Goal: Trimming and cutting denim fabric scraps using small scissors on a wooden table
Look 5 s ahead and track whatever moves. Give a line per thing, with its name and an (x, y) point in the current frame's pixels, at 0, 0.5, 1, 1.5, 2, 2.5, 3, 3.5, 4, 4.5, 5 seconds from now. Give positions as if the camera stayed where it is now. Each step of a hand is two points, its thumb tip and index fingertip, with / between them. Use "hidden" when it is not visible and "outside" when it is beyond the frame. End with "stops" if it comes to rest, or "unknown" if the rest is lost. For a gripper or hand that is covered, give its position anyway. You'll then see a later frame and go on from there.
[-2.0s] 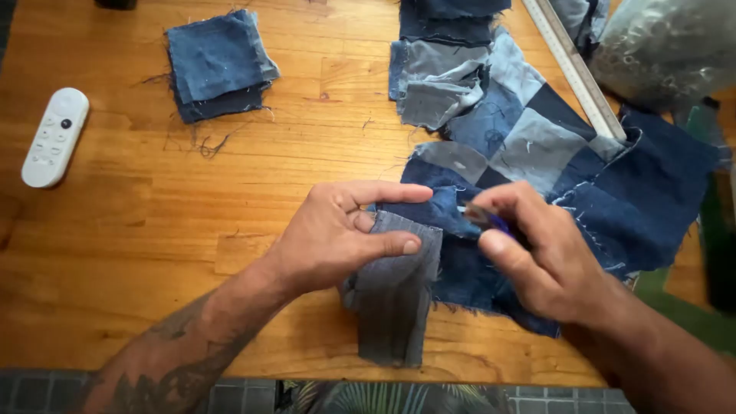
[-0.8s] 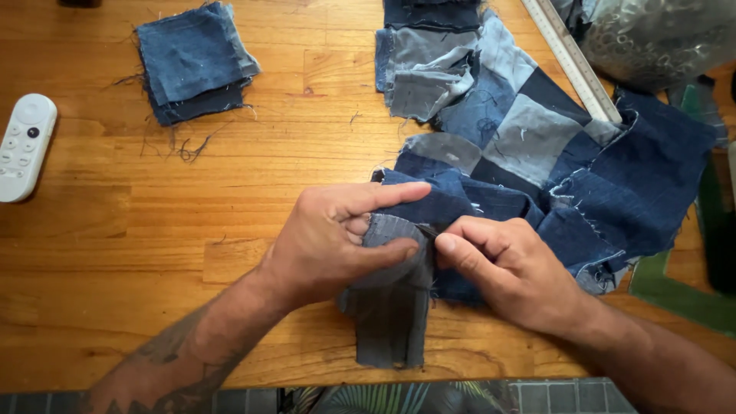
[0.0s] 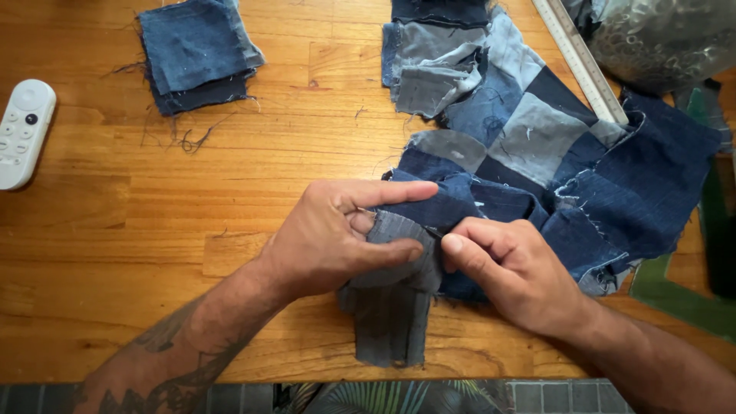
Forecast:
purple-handled thread snips: (438, 235) (461, 245) (463, 245) (456, 234) (509, 232) (527, 216) (509, 232) (548, 194) (503, 225) (507, 207) (454, 245)
grey denim patch strip: (391, 287) (393, 288) (393, 288) (391, 282) (383, 267) (391, 277) (387, 286) (389, 275) (380, 276) (385, 304) (389, 299)
dark navy denim square: (432, 205) (437, 202) (438, 202) (440, 193) (428, 180) (446, 193) (444, 259) (473, 214) (448, 223) (451, 235) (438, 212)
left hand: (418, 250)/(431, 191) (419, 245)/(428, 187) (419, 245)/(429, 189) (412, 245)/(424, 181) (403, 210)/(408, 156) (416, 222)/(406, 185) (421, 235)/(412, 229) (406, 216)/(394, 213) (392, 218)/(397, 214) (418, 263)/(410, 245) (414, 256)/(431, 193)
right hand: (447, 242)/(456, 276) (450, 252)/(452, 259) (446, 248)/(452, 259) (454, 241)/(463, 260) (470, 239)/(483, 241) (473, 210)/(478, 222) (452, 227)/(451, 228) (512, 183)/(508, 196) (444, 245)/(442, 198) (459, 214)/(470, 199) (474, 259)/(450, 262)

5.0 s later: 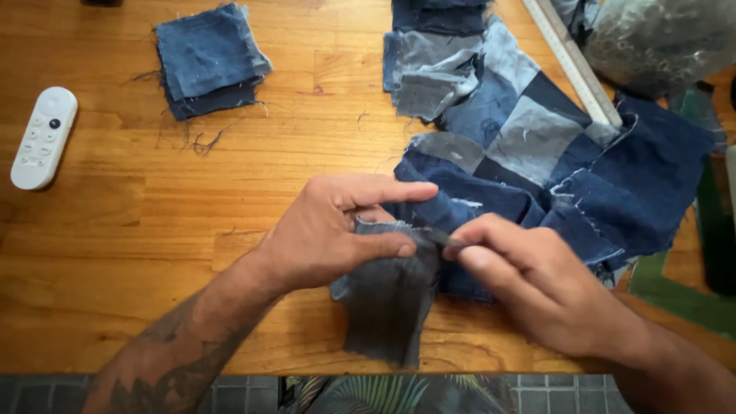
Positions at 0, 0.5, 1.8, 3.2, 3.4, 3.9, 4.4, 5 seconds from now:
purple-handled thread snips: (451, 241) (430, 234) (273, 3) (414, 208) (446, 221) (570, 195) (574, 183) (494, 315)
grey denim patch strip: (389, 292) (388, 299) (366, 284) (364, 289) (366, 302) (455, 243) (423, 294) (396, 298)
dark navy denim square: (435, 209) (432, 190) (211, 89) (194, 82) stops
left hand: (413, 252)/(429, 191) (418, 258)/(437, 194) (186, 103)/(162, 49) (362, 234)/(354, 227) (389, 276)/(371, 198) (414, 277)/(416, 200) (404, 311)/(374, 280) (397, 307)/(391, 278)
right hand: (470, 254)/(448, 259) (436, 242)/(449, 268) (240, 100)/(280, 49) (380, 245)/(396, 219) (395, 247)/(398, 226) (515, 208)/(501, 190) (548, 194)/(483, 165) (439, 327)/(433, 297)

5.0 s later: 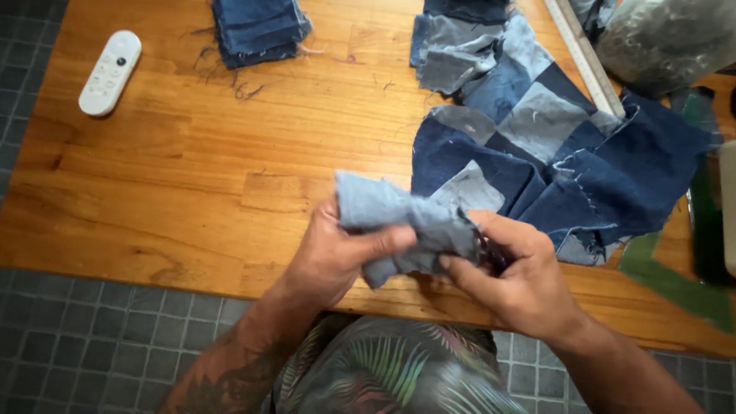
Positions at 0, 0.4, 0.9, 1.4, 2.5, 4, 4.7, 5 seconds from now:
purple-handled thread snips: (492, 253) (508, 241) (500, 239) (516, 233) (497, 195) (448, 220) stops
grey denim patch strip: (408, 224) (390, 223) (413, 258) (446, 258) (415, 240) (413, 254) stops
left hand: (408, 233)/(404, 216) (408, 248)/(401, 219) (427, 293)/(415, 239) (432, 269)/(414, 269) (426, 244)/(453, 219) (418, 249)/(443, 237) (416, 248)/(443, 238) (414, 247)/(449, 225)
right hand: (443, 261)/(439, 237) (450, 247)/(452, 248) (452, 239)/(455, 243) (462, 232)/(465, 227) (494, 213)/(483, 172) (454, 233)/(452, 206) (450, 238)/(463, 213) (464, 235)/(458, 199)

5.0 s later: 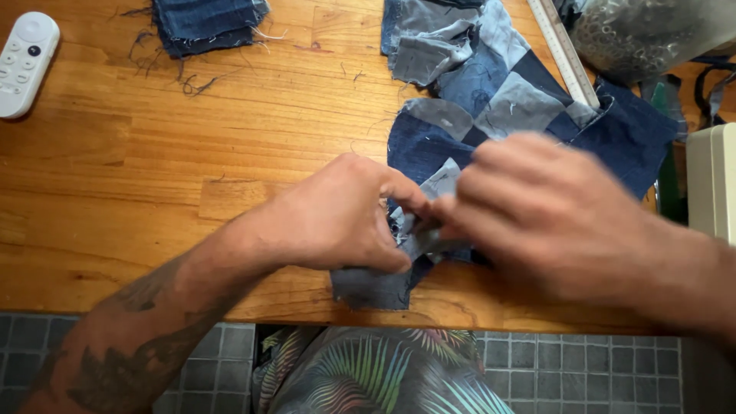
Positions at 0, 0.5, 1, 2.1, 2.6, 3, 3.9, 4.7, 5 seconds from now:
purple-handled thread snips: (432, 232) (488, 190) (493, 217) (494, 161) (490, 197) (512, 198) (473, 267) (430, 216) (434, 223)
grey denim patch strip: (397, 274) (419, 245) (443, 245) (411, 205) (410, 189) (410, 183) (415, 210) (392, 194) (388, 196)
left hand: (397, 259)/(432, 231) (423, 231)/(407, 218) (428, 218)/(414, 244) (427, 217)/(420, 209) (408, 165)/(422, 159) (396, 161)/(400, 184) (384, 207)/(424, 175) (399, 218)/(394, 143) (391, 212)/(393, 140)
right hand: (450, 245)/(443, 206) (442, 204)/(451, 220) (456, 210)/(463, 237) (454, 186)/(464, 185) (440, 209)/(452, 216) (457, 207)/(475, 215) (434, 267)/(426, 257) (432, 232)/(419, 206) (416, 236)/(421, 223)

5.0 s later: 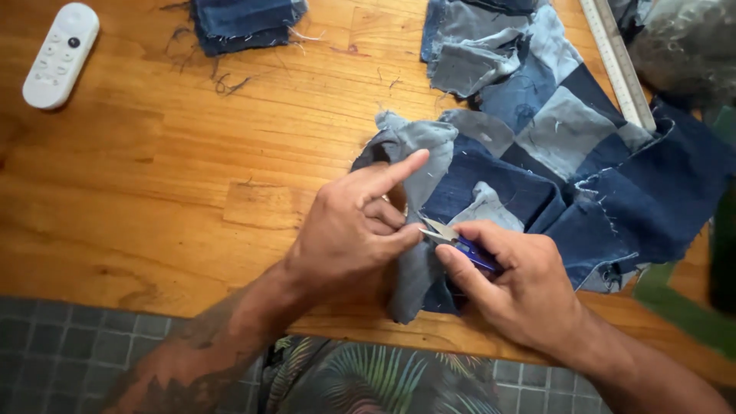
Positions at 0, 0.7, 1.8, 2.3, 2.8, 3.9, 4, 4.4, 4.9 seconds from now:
purple-handled thread snips: (462, 245) (450, 239) (443, 224) (473, 219) (502, 197) (546, 179) (543, 176) (549, 180) (497, 195)
grey denim patch strip: (416, 213) (414, 212) (420, 212) (413, 209) (457, 240) (463, 223) (463, 224) (459, 238) (444, 243)
left hand: (418, 230)/(426, 155) (418, 228)/(428, 157) (422, 229)/(427, 153) (415, 201)/(428, 178) (422, 212)/(419, 219) (456, 214)/(439, 195) (452, 220)/(430, 212) (445, 227)/(435, 235) (440, 223)/(435, 218)
right hand: (443, 258)/(448, 243) (433, 243)/(437, 238) (454, 232)/(447, 249) (431, 229)/(447, 243) (466, 198)/(467, 196) (485, 212)/(495, 173) (481, 210)/(490, 173) (486, 226)/(491, 180) (451, 243)/(467, 227)

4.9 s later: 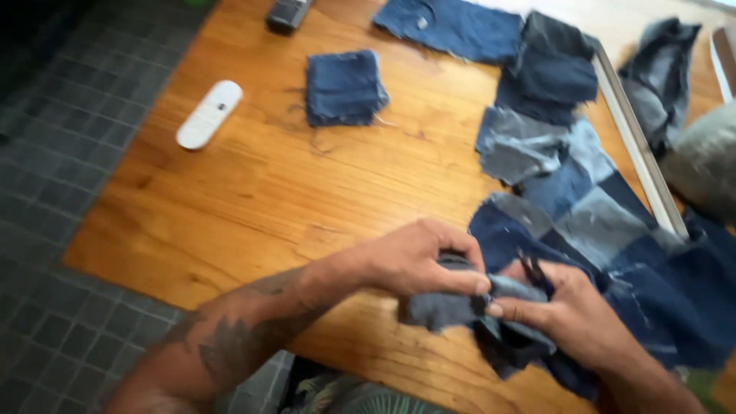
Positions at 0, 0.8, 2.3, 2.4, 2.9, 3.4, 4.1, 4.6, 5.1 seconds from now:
purple-handled thread snips: (535, 274) (543, 258) (480, 263) (479, 263) (482, 263) (479, 262) (483, 266) (469, 242) (467, 270)
grey denim patch strip: (483, 308) (500, 270) (451, 254) (448, 253) (449, 253) (448, 253) (450, 262) (434, 267) (437, 269)
left hand: (484, 288)/(479, 283) (482, 251)/(483, 246) (439, 233)/(440, 231) (438, 232)/(440, 230) (440, 233)/(439, 234) (439, 233)/(438, 233) (438, 232)/(430, 235) (440, 241)/(430, 243) (431, 248)/(426, 246)
right hand: (488, 311)/(504, 298) (524, 263)/(523, 283) (465, 263)/(467, 248) (464, 264)/(467, 248) (466, 262)/(467, 251) (464, 263)/(466, 249) (465, 262)/(467, 250) (452, 243)/(463, 229) (455, 273)/(455, 258)

